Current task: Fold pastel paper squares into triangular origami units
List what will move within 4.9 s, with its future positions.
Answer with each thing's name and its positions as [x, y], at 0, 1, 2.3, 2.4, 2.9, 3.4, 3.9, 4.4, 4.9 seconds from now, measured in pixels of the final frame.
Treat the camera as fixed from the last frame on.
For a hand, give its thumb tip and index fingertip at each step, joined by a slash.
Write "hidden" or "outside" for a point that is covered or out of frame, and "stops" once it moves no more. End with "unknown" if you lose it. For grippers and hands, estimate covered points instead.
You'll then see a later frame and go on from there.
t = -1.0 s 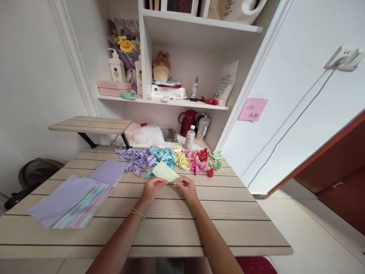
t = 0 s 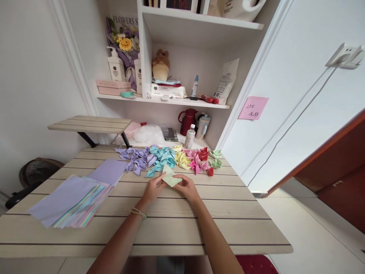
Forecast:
light green origami paper: [171, 177] [169, 176] [171, 183] [172, 183] [174, 189] [169, 191] [172, 186] [171, 182] [169, 181]
left hand: [168, 185]/[166, 172] [167, 181]/[164, 176] [167, 181]/[166, 179] [167, 181]/[167, 179] [169, 181]/[169, 182] [168, 182]/[166, 179] [169, 183]/[168, 185] [167, 183]/[165, 179] [166, 180]/[166, 179]
right hand: [174, 187]/[173, 178] [177, 180]/[177, 176] [175, 183]/[178, 172] [174, 185]/[174, 173] [176, 188]/[171, 182] unknown

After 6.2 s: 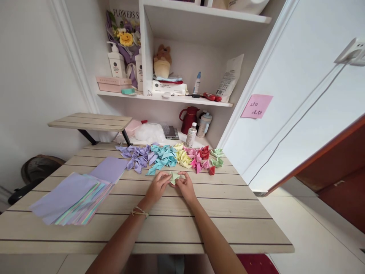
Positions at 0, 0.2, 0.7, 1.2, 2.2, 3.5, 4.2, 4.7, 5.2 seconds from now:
light green origami paper: [174, 178] [173, 179] [172, 182] [171, 183] [171, 183] [171, 187] [169, 188] [166, 190] [167, 180]
left hand: [169, 182]/[174, 176] [170, 182]/[172, 176] [169, 182]/[170, 183] [169, 183]/[169, 181] [169, 182]/[170, 182] [172, 187]/[173, 186] [171, 185]/[172, 186] [166, 177]/[165, 179] [164, 175]/[162, 175]
right hand: [176, 179]/[178, 175] [177, 178]/[178, 176] [177, 181]/[176, 182] [174, 185]/[174, 181] [174, 183]/[171, 185] [173, 185]/[171, 181] [174, 187]/[172, 187] [168, 187]/[168, 188] [168, 185]/[170, 179]

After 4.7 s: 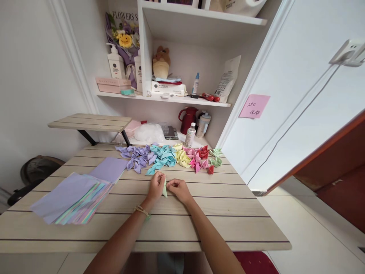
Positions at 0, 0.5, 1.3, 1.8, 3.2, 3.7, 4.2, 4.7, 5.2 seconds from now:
light green origami paper: [165, 189] [166, 179] [168, 178] [221, 166] [223, 164] stops
lavender origami paper: [64, 196] [64, 196] [64, 196] [64, 196] [68, 199] [78, 200] [167, 178] [169, 173] [166, 168]
left hand: [165, 176]/[165, 179] [163, 175]/[162, 175] [165, 176]/[166, 172] [166, 176]/[167, 173] [165, 177]/[166, 176] [166, 177]/[167, 177] [164, 179]/[160, 168] [166, 180]/[164, 173] [160, 174]/[160, 171]
right hand: [168, 187]/[167, 188] [167, 184]/[169, 178] [177, 181]/[173, 179] [225, 173]/[221, 170] [93, 202]/[96, 203] [100, 199]/[100, 203] [179, 174]/[176, 174] [177, 177]/[176, 176] [175, 174]/[173, 166]

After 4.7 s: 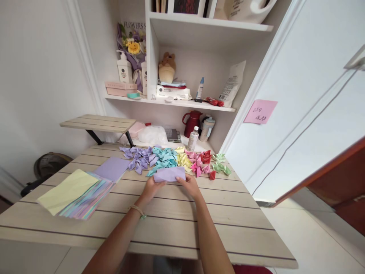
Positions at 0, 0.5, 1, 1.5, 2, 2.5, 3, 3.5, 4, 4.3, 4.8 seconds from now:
lavender origami paper: [169, 175] [166, 170] [164, 172] [165, 174] [168, 172] [166, 175] [167, 178] [169, 179] [168, 187] stops
left hand: [166, 182]/[165, 175] [161, 176]/[161, 173] [165, 180]/[164, 175] [163, 178]/[165, 181] [166, 183]/[165, 174] [162, 178]/[161, 173] [163, 178]/[164, 178] [163, 179]/[165, 178] [165, 179]/[167, 178] [166, 182]/[168, 180] [166, 183]/[169, 181]
right hand: [177, 180]/[176, 179] [175, 176]/[174, 169] [173, 180]/[173, 180] [172, 182]/[172, 177] [173, 181]/[172, 180] [173, 181]/[173, 174] [172, 180]/[169, 180] [172, 180]/[171, 176] [174, 184]/[170, 180] [172, 186]/[167, 183] [170, 186]/[170, 180]

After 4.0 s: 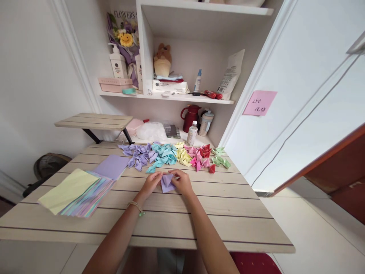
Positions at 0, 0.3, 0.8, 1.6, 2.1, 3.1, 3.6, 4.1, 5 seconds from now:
lavender origami paper: [168, 183] [168, 185] [169, 185] [171, 183] [168, 184] [169, 177] [167, 177] [168, 176] [169, 175]
right hand: [173, 180]/[169, 175] [171, 181]/[166, 178] [169, 181]/[169, 176] [171, 179]/[173, 168] [169, 181]/[165, 179] [174, 174]/[175, 175] [170, 180]/[169, 173] [170, 181]/[170, 172] [172, 179]/[173, 170]

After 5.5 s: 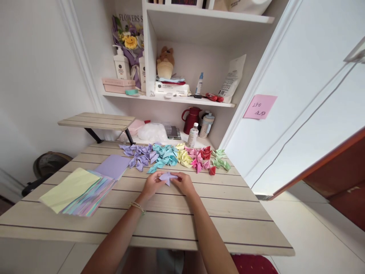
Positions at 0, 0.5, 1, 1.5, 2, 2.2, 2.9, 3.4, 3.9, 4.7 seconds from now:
right hand: [171, 180]/[170, 173] [167, 182]/[165, 175] [169, 180]/[166, 177] [170, 181]/[166, 180] [170, 181]/[167, 177] [171, 179]/[168, 178] [169, 179]/[168, 177] [171, 181]/[165, 177] [173, 176]/[172, 174] [174, 178]/[172, 175]

